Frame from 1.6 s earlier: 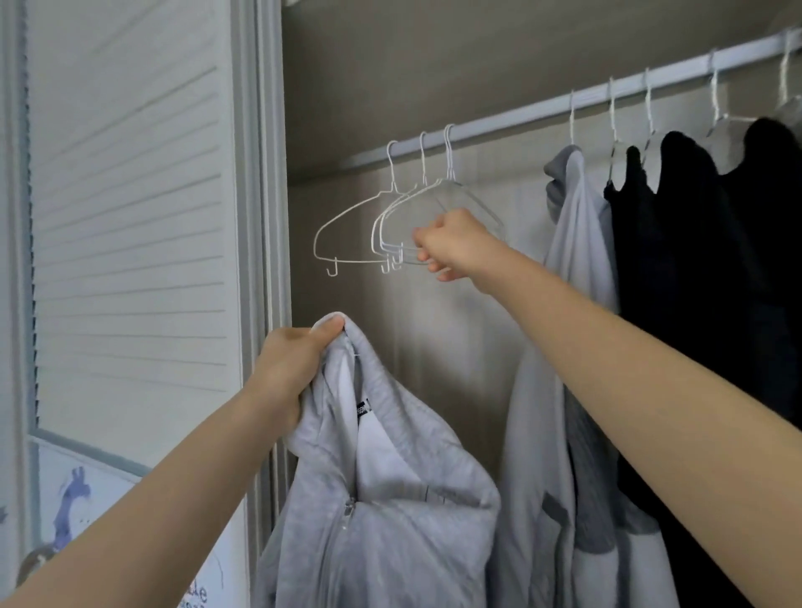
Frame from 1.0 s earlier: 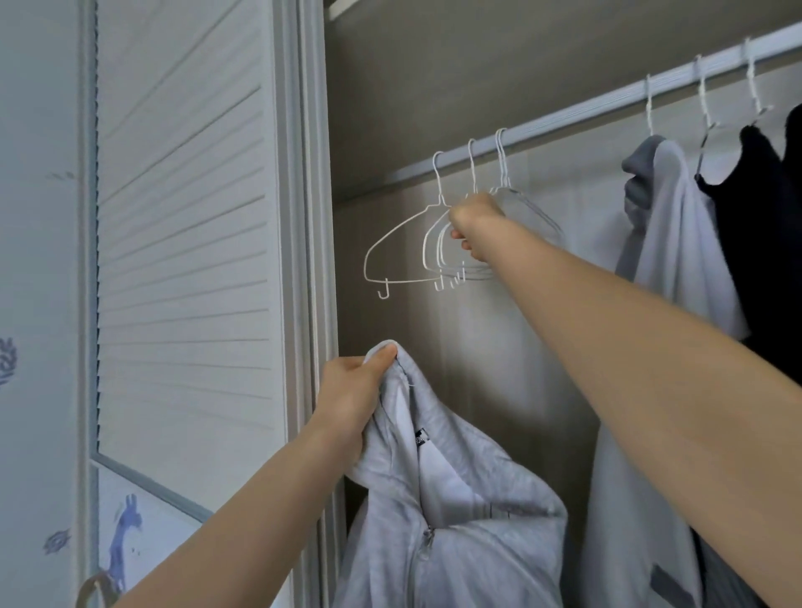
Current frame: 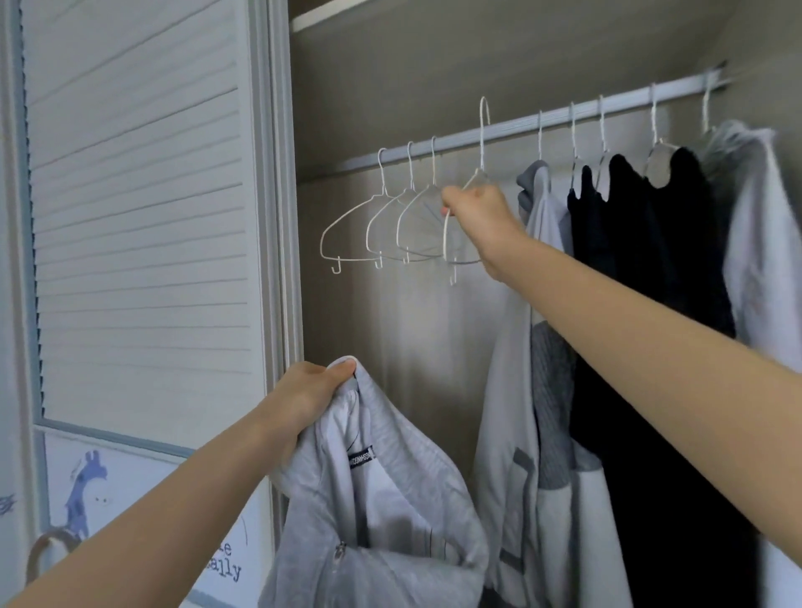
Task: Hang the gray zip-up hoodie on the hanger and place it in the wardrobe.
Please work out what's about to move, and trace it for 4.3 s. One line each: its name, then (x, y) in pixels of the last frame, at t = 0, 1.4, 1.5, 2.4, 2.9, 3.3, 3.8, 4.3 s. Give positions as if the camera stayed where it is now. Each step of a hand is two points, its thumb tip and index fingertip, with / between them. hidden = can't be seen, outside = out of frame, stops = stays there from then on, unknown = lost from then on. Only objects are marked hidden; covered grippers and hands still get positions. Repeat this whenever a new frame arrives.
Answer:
gray zip-up hoodie: (373, 520) outside outside outside outside outside outside outside
white wire hanger: (480, 213) (590, 565) (619, 540) (523, 468) (453, 518) (512, 491) (574, 501) (609, 561)
left hand: (353, 360)/(348, 399) (452, 402)/(441, 433) (469, 389)/(488, 424) (492, 364)/(453, 407) (428, 432)/(384, 463) (486, 421)/(440, 466) (499, 458)/(446, 491) (459, 527)/(377, 591)
right hand: (442, 196)/(448, 203) (671, 579)/outside (727, 584)/outside outside outside (616, 537)/(630, 468) (607, 426)/(618, 486) (567, 367)/(573, 398)

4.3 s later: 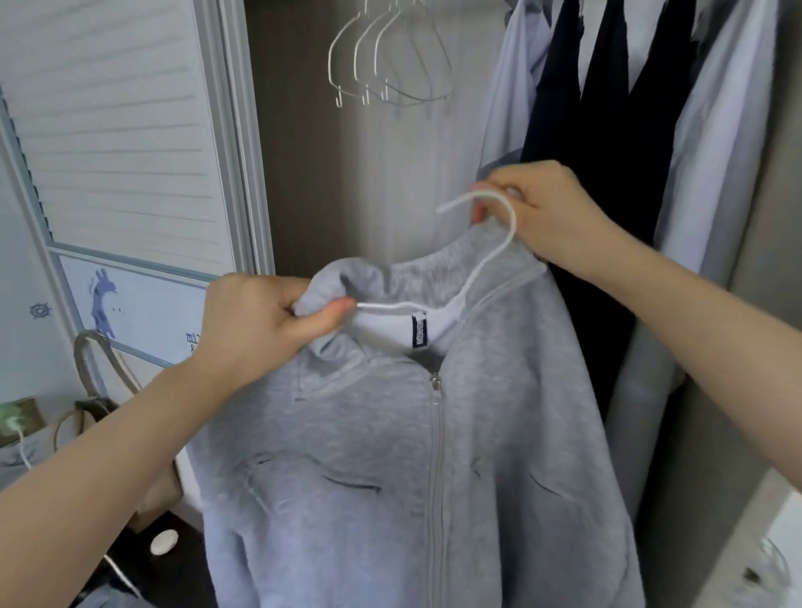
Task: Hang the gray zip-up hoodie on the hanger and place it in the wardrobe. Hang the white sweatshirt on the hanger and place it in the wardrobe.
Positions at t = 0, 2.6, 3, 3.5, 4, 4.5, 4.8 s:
gray zip-up hoodie: (426, 464) (408, 195) (415, 219) (410, 253) (415, 223) (415, 223) hidden
white wire hanger: (439, 313) hidden outside outside outside hidden hidden
left hand: (347, 298)/(279, 330) (419, 120)/(414, 107) (422, 154)/(414, 142) (394, 227)/(400, 200) (338, 318)/(340, 292) outside unknown

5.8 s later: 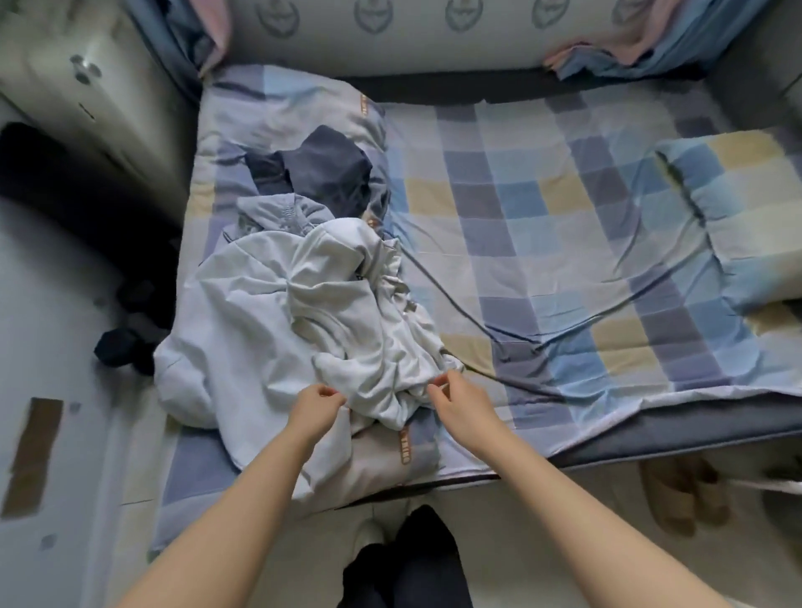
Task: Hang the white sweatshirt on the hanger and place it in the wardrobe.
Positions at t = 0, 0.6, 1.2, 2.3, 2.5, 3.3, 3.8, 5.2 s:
white crewneck sweatshirt: (351, 313) (344, 317) (357, 299) outside outside hidden hidden hidden
left hand: (341, 400)/(342, 400) (342, 365)/(331, 372) (344, 293)/(341, 296) (582, 499)/(642, 534) outside unknown
right hand: (430, 383)/(435, 389) (368, 348)/(373, 350) (389, 338)/(389, 345) outside unknown

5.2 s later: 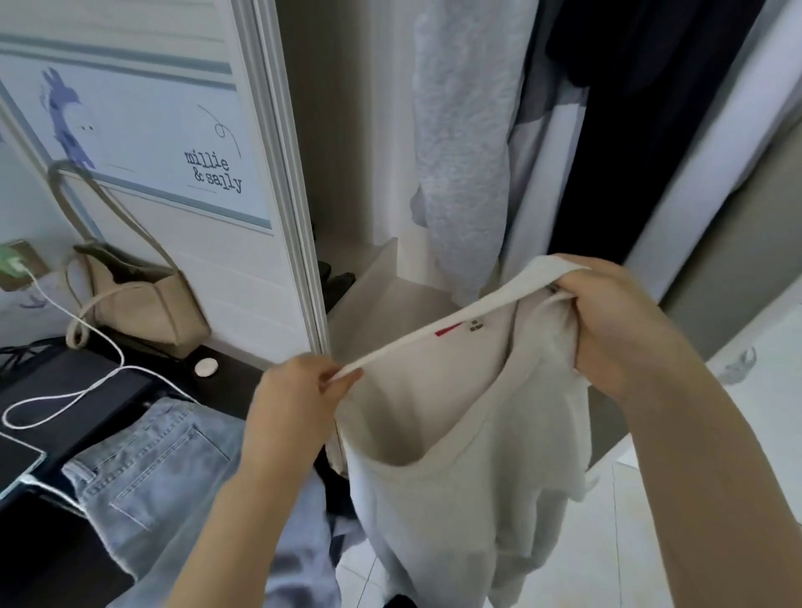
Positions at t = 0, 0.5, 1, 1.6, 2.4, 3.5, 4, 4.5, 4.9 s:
white crewneck sweatshirt: (470, 439) (423, 357) (351, 282) (289, 106) outside (285, 188) (301, 288) (310, 273) (378, 221)
white wire hanger: hidden hidden outside outside outside outside outside (428, 90) (471, 0)
right hand: (537, 274)/(525, 280) (519, 247)/(526, 260) (459, 185)/(443, 197) outside/(378, 1) outside outside outside (653, 76)/(595, 113) (716, 63)/(608, 125)

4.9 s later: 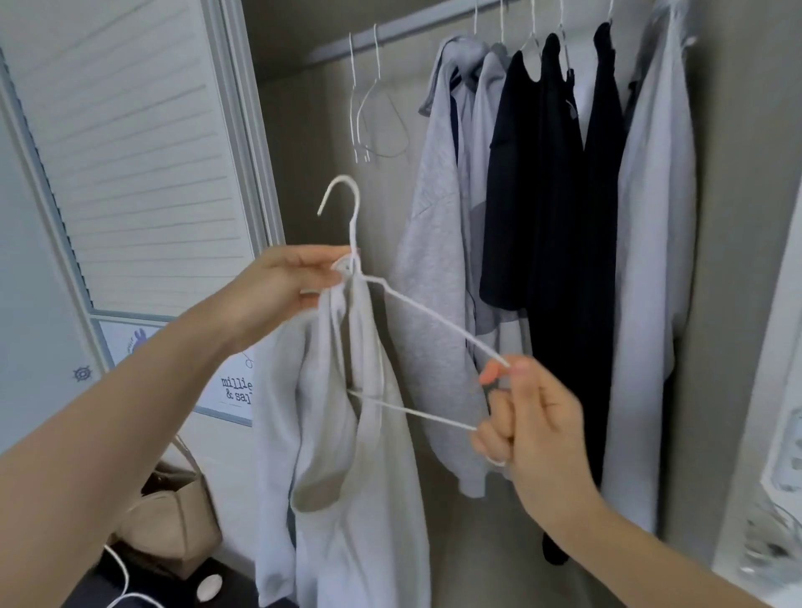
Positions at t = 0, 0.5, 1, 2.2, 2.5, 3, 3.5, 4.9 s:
white crewneck sweatshirt: (345, 458) (363, 451) (325, 462) (384, 445) (380, 433) (386, 408) (397, 346) (384, 235)
white wire hanger: (376, 338) (389, 312) (375, 309) (365, 224) (369, 221) (351, 208) (289, 111) (411, 59)
left hand: (339, 279)/(357, 255) (361, 241)/(330, 278) (360, 244)/(302, 284) (237, 248)/(180, 306) (240, 242)/(199, 301) (252, 267)/(229, 297) (366, 211)/(359, 162) (379, 210)/(383, 175)
right hand: (522, 365)/(481, 393) (595, 307)/(506, 339) (386, 541)/(388, 525) (506, 266)/(505, 267) (506, 272)/(523, 301) (500, 216)/(483, 247) (339, 103)/(335, 111) (392, 73)/(413, 56)

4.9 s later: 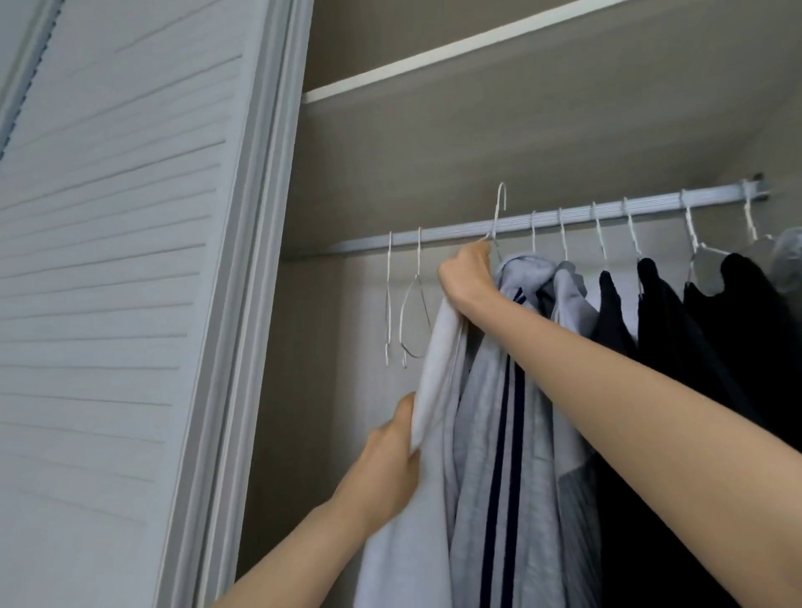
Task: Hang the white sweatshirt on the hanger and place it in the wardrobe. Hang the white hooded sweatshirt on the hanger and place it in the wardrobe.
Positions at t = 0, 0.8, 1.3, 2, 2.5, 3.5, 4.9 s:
white crewneck sweatshirt: (420, 489) (437, 565) outside outside hidden hidden hidden
white wire hanger: (491, 257) (482, 281) (482, 281) hidden hidden hidden hidden
left hand: (415, 443)/(428, 390) (425, 555)/(425, 492) outside unknown
right hand: (451, 270)/(475, 257) (455, 366)/(455, 338) outside/(408, 513) unknown

